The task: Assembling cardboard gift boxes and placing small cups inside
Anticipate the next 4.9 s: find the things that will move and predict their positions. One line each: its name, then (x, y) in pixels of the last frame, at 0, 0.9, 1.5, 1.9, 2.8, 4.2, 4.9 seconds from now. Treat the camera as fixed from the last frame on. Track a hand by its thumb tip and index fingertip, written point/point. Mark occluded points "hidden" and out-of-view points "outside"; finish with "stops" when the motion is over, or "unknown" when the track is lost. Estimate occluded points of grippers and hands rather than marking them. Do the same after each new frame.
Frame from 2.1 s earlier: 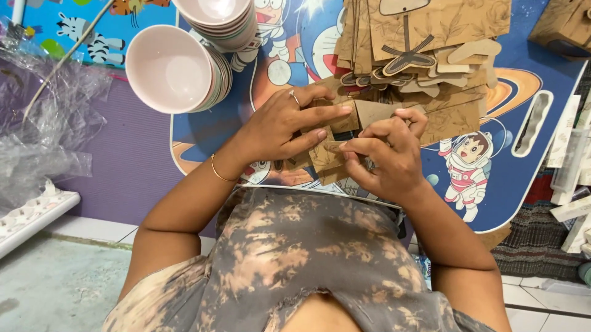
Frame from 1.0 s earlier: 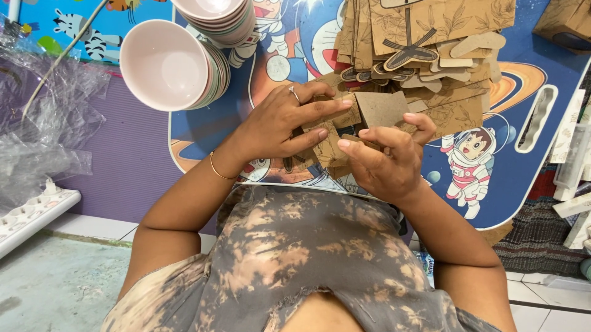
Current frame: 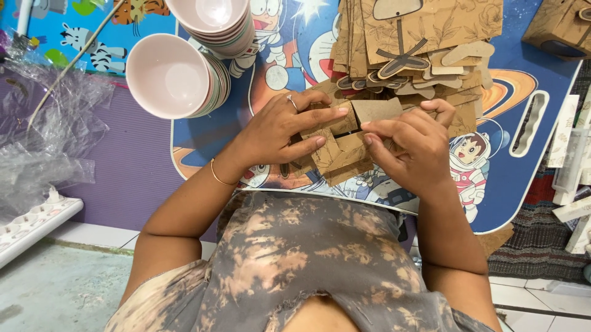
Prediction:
brown cardboard gift box: (345, 140) (344, 140) (344, 140) (347, 139) (344, 140) (341, 152) (343, 152)
left hand: (326, 141)/(346, 111) (325, 141)/(345, 111) (326, 141)/(345, 111) (327, 157)/(344, 110) (331, 156)/(347, 116) (334, 169)/(350, 131) (334, 168)/(349, 132)
right hand: (365, 134)/(362, 124) (358, 132)/(354, 126) (356, 132)/(354, 125) (396, 115)/(401, 102) (359, 134)/(374, 96) (346, 147)/(346, 127) (346, 145)/(347, 125)

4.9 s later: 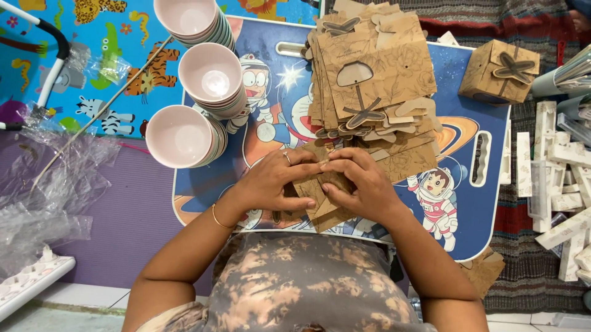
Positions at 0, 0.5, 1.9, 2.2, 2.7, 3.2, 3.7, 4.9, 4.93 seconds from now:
left hand: (316, 204)/(326, 172) (316, 201)/(326, 157) (308, 218)/(322, 165) stops
right hand: (325, 184)/(324, 167) (329, 182)/(327, 161) (330, 179)/(333, 163) (331, 179)/(333, 164) (334, 174)/(334, 160) (331, 179)/(333, 164) (330, 180)/(334, 163) (338, 176)/(339, 166) (338, 176)/(338, 167)

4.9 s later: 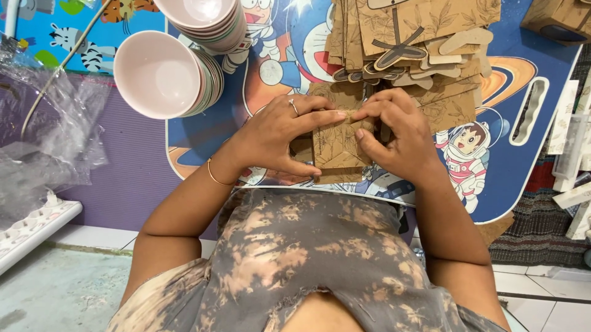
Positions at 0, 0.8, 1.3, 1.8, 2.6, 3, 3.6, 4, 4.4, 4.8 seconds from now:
brown cardboard gift box: (340, 140) (339, 141) (338, 141) (341, 141) (343, 141) (342, 141) (323, 135) (329, 133) stops
left hand: (321, 176)/(343, 117) (320, 176)/(343, 117) (320, 178)/(343, 118) (320, 177)/(341, 116) (320, 178)/(343, 115) (316, 183)/(340, 109) (289, 72)/(319, 96) (281, 87)/(309, 74) (305, 108)/(317, 102) (306, 111)/(278, 125)
right hand: (359, 129)/(360, 118) (357, 133)/(356, 123) (354, 132)/(356, 114) (361, 138)/(360, 107) (353, 152)/(356, 100) (358, 165)/(359, 102) (374, 171)/(361, 93) (377, 144)/(372, 118) (341, 146)/(345, 148) (363, 127)/(363, 138)

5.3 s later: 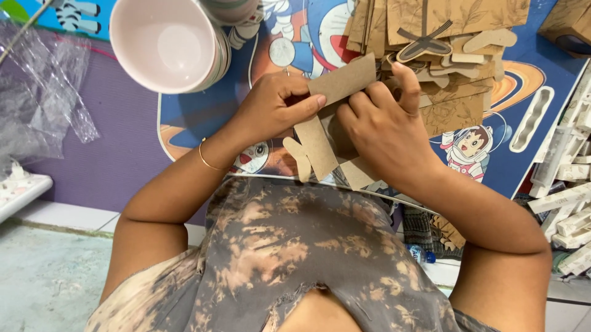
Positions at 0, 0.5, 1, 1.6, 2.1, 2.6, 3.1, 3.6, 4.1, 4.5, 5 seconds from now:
brown cardboard gift box: (344, 125) (352, 125) (340, 140) (345, 155) (355, 131) (352, 119) (343, 125) stops
left hand: (322, 98)/(287, 109) (317, 89)/(313, 98) (319, 96)/(311, 106) (308, 80)/(323, 73) (323, 114)/(283, 122) (324, 115)/(289, 114) (322, 109)/(294, 120) (328, 108)/(300, 117) stops
right hand: (366, 111)/(360, 125) (406, 105)/(407, 97) (367, 138)/(394, 138) (375, 138)/(395, 155) (398, 113)/(416, 140) (383, 111)/(399, 138) (368, 122)/(388, 138) stops

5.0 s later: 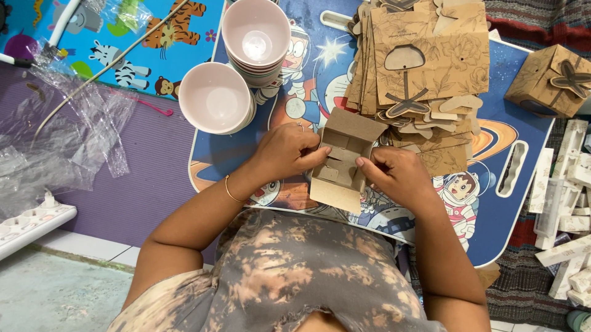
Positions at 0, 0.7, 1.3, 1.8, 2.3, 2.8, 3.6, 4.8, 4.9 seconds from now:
brown cardboard gift box: (343, 161) (343, 161) (333, 163) (333, 171) (334, 167) (324, 170) (328, 168) (340, 164) (340, 164)
small pink cup: (214, 98) (214, 98) (214, 98) (214, 98) (216, 98) (208, 104) (354, 140) (424, 103) (424, 110)
left hand: (329, 149)/(306, 156) (329, 142)/(303, 148) (320, 137)/(318, 120) (309, 117)/(302, 105) (277, 92)/(274, 93) (246, 104)/(248, 108) (324, 136)/(319, 130) (324, 136)/(314, 138) (324, 136)/(314, 138)
right hand: (362, 159)/(380, 177) (360, 164)/(380, 177) (352, 162)/(360, 157) (237, 142)/(222, 110) (232, 123)/(225, 122) (224, 132)/(225, 130) (357, 175)/(355, 166) (412, 128)/(410, 122) (409, 130)/(408, 123)

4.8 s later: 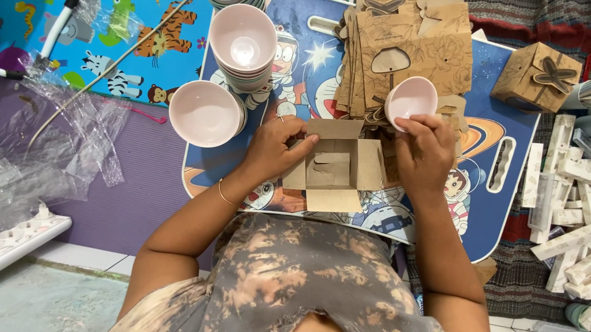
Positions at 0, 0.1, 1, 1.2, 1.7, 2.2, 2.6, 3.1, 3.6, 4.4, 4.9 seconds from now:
small pink cup: (412, 103) (413, 110) (409, 113) (378, 139) (360, 152) (335, 161) (338, 162) (340, 166) (340, 165) (343, 173) (343, 174)
left hand: (315, 138)/(305, 141) (315, 138)/(305, 141) (314, 139)/(304, 142) (314, 139)/(305, 141) (316, 143)/(302, 142) (324, 180)/(313, 157) (323, 182)/(317, 158) (328, 187)/(319, 161) (328, 188)/(318, 161) (320, 154)/(315, 151) (326, 158)/(322, 152)
right hand: (401, 128)/(399, 122) (399, 130)/(398, 124) (396, 138)/(398, 133) (371, 169)/(370, 164) (356, 181)/(355, 169) (339, 181)/(338, 176) (353, 172)/(352, 161) (354, 163)/(353, 158) stops

